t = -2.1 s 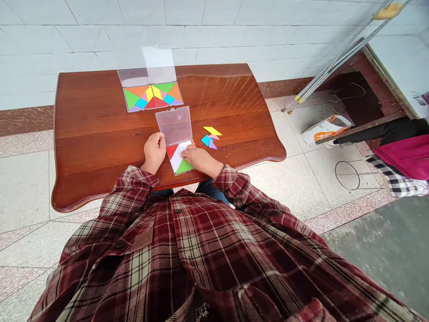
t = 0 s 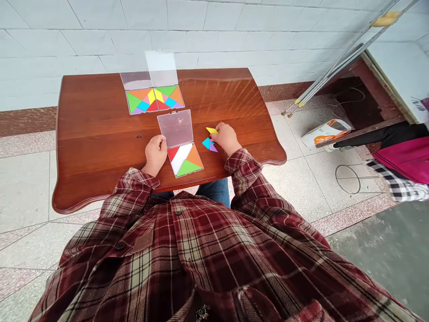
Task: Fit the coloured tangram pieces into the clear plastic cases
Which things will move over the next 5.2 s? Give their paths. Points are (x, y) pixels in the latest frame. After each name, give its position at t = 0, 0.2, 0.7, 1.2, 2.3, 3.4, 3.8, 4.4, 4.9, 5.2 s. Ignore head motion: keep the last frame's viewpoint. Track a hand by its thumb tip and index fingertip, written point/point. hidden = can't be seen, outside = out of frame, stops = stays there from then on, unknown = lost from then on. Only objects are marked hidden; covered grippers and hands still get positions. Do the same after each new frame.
yellow parallelogram piece: (212, 131) (203, 136) (183, 150) stops
right hand: (211, 136)/(214, 132) (203, 140)/(204, 136) (186, 153)/(185, 150) (188, 145)/(185, 149) (191, 147)/(186, 148) (191, 146)/(189, 147) (194, 146)/(190, 145) (188, 151)/(186, 147) (190, 147)/(190, 146) (200, 141)/(197, 143)

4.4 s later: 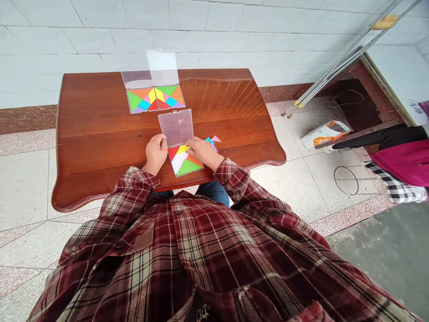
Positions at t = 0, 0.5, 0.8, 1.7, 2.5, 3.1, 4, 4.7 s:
blue square piece: (208, 140) (208, 140) (208, 140) (206, 142) (180, 157) stops
right hand: (188, 150)/(186, 147) (191, 147)/(190, 146) (201, 140)/(198, 143) (206, 146)/(207, 138) (180, 161)/(179, 147) (177, 163)/(176, 151) (185, 152)/(185, 144) (186, 150)/(186, 143)

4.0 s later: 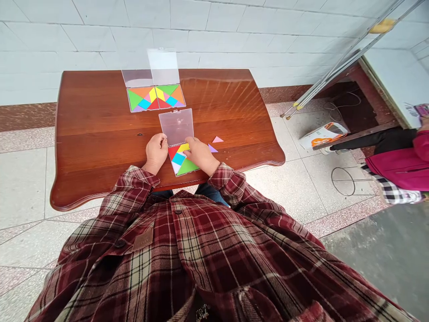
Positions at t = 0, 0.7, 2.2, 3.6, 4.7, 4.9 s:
small purple triangle piece: (212, 149) (212, 149) (209, 147) (197, 143) (185, 152) (185, 152)
right hand: (186, 152)/(185, 144) (187, 150)/(186, 143) (211, 152)/(210, 148) (200, 145)/(195, 146) (187, 151)/(183, 153) (186, 150)/(184, 153)

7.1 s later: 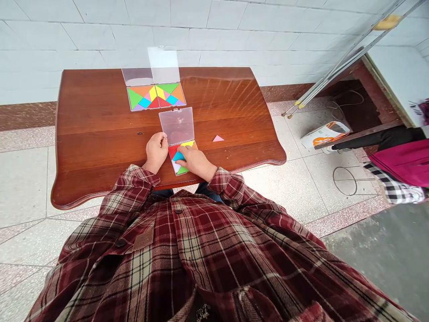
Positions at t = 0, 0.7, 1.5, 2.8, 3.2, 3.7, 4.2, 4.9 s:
small pink triangle piece: (218, 139) (215, 140) (177, 165) stops
right hand: (178, 160)/(179, 152) (215, 143)/(216, 139) (179, 163)/(181, 165) (179, 166)/(179, 166) (178, 169)/(178, 165) (178, 170)/(174, 162) (181, 167)/(176, 161) (202, 151)/(196, 150)

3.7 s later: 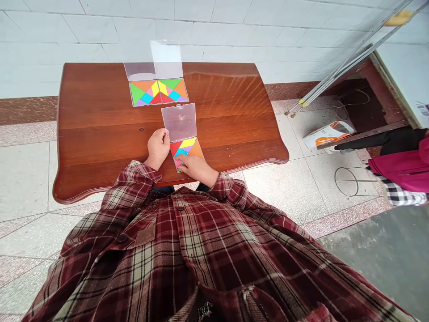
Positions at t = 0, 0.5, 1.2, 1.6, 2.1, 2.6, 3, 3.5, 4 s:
clear plastic tangram case: (183, 139) (183, 139) (183, 139) (183, 139) (184, 142) (202, 121) (205, 86) (196, 81) (196, 80)
small pink triangle piece: (177, 163) (177, 163) (188, 94) stops
left hand: (166, 137)/(169, 135) (166, 137)/(169, 136) (165, 137)/(168, 136) (165, 136)/(167, 135) (166, 138)/(169, 135) (168, 130)/(171, 131) (189, 139)/(193, 143) (191, 143)/(194, 148) (192, 143)/(195, 147)
right hand: (179, 167)/(176, 159) (182, 164)/(178, 158) (203, 148)/(198, 148) (203, 145)/(199, 145) (199, 141)/(197, 138) (212, 118)/(211, 120) (217, 86)/(215, 88) (207, 78)/(206, 80) (207, 77)/(205, 79)

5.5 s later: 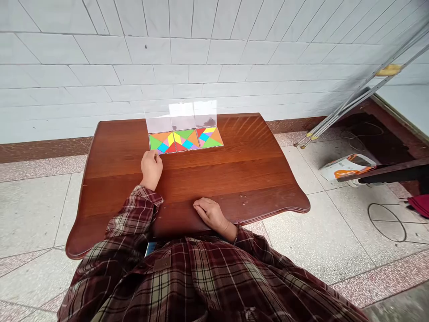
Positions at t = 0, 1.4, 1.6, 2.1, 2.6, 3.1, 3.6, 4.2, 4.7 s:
clear plastic tangram case: (160, 133) (175, 179) (187, 187) stops
blue square piece: (163, 148) (163, 148) (163, 148) (163, 148) (163, 148) (192, 210) (196, 209) (223, 193) (224, 194)
left hand: (158, 158)/(161, 155) (169, 213)/(174, 210) (178, 219)/(184, 221) (173, 183)/(170, 174) (172, 183)/(172, 181) (171, 187)/(171, 187) stops
right hand: (196, 207)/(194, 211) (198, 201)/(195, 203) (205, 200)/(202, 200) (203, 214)/(201, 201) (194, 216)/(192, 205) (192, 218)/(195, 206) (196, 213)/(195, 208) (221, 192)/(220, 188) (197, 203)/(201, 196)

